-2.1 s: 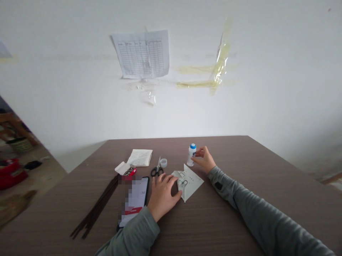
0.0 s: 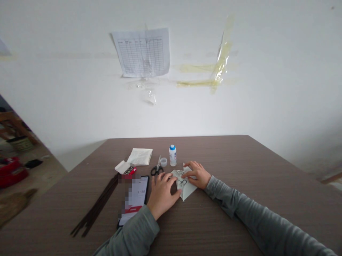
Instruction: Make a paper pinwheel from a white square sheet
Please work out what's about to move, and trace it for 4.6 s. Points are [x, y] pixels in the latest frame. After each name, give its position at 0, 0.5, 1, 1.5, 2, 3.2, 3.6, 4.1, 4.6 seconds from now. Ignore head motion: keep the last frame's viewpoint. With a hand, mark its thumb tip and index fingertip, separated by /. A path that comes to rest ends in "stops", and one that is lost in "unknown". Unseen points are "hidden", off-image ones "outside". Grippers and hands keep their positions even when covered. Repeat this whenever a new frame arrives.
left hand: [178, 190]/[178, 181] [179, 190]/[180, 181] [179, 191]/[180, 180] [179, 191]/[180, 180] [178, 190]/[180, 179] [177, 184]/[180, 177] [178, 183]/[185, 175] [178, 183]/[185, 177] [179, 183]/[186, 178]
right hand: [186, 179]/[181, 178] [186, 174]/[182, 174] [187, 189]/[186, 186] [187, 199]/[186, 191] [194, 190]/[187, 186] [192, 178]/[187, 180] [191, 178]/[188, 181] [191, 179]/[187, 182] [191, 180]/[184, 175]

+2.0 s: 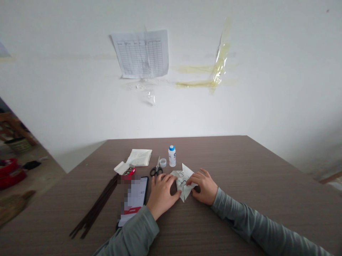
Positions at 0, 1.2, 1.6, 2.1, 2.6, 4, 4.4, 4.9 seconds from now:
left hand: [176, 191]/[178, 180] [175, 185]/[178, 178] stops
right hand: [192, 191]/[185, 187] [190, 179]/[185, 181] [189, 179]/[186, 182] [189, 180]/[185, 183] [189, 181]/[182, 176] [188, 184]/[183, 181] stops

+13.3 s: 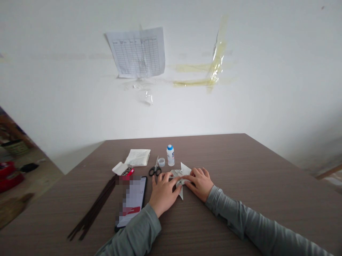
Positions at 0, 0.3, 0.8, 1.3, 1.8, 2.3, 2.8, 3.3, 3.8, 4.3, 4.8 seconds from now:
left hand: [178, 185]/[181, 178] [178, 187]/[181, 178] [174, 189]/[179, 175] [170, 189]/[179, 174] [171, 184]/[176, 171] [179, 187]/[180, 177] [181, 187]/[180, 180] [180, 189]/[180, 180] stops
right hand: [184, 182]/[179, 178] [185, 181]/[179, 178] [188, 178]/[182, 177] [196, 182]/[186, 179] [193, 183]/[188, 179] [190, 179]/[184, 175] [188, 181]/[184, 176] stops

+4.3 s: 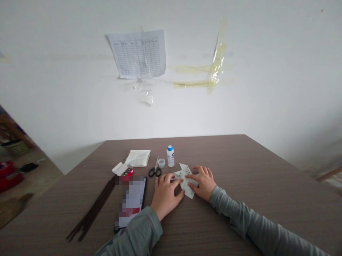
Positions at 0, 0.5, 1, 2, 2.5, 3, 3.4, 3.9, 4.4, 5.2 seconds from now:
white glue bottle with blue top: [170, 156] [170, 156] [170, 156] [170, 156] [170, 156] [169, 157] [170, 156] [185, 152] [196, 159] [194, 162]
left hand: [181, 191]/[183, 182] [181, 191]/[183, 182] [181, 191]/[183, 182] [177, 190]/[179, 178] [172, 189]/[175, 179] [171, 189]/[174, 178] [172, 189]/[174, 180] [171, 189]/[174, 179] [172, 189]/[176, 179] [177, 190]/[180, 180]
right hand: [188, 184]/[184, 177] [190, 184]/[184, 177] [190, 183]/[184, 175] [192, 186]/[191, 187] [187, 168]/[180, 162] [175, 163]/[164, 158] [175, 161]/[164, 159] [184, 158]/[179, 155] [199, 160]/[190, 160] [187, 164]/[191, 167]

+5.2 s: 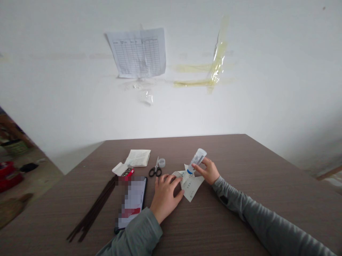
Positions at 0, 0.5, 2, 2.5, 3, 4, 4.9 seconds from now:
white glue bottle with blue top: [197, 161] [190, 166] [199, 157] [196, 158] [195, 157] [172, 155] [170, 154]
folded white paper pinwheel: [188, 182] [189, 183] [189, 181] [187, 181] [185, 181] [181, 180] [183, 181]
left hand: [179, 190]/[182, 180] [180, 190]/[183, 180] [179, 191]/[183, 181] [177, 191]/[181, 180] [175, 190]/[179, 179] [170, 189]/[175, 179] [174, 191]/[177, 181]
right hand: [189, 164]/[192, 167] [183, 172]/[191, 173] [200, 160]/[195, 154] [196, 162]/[192, 161] [193, 162]/[201, 155] [169, 159]/[175, 148] [185, 171]/[182, 168]

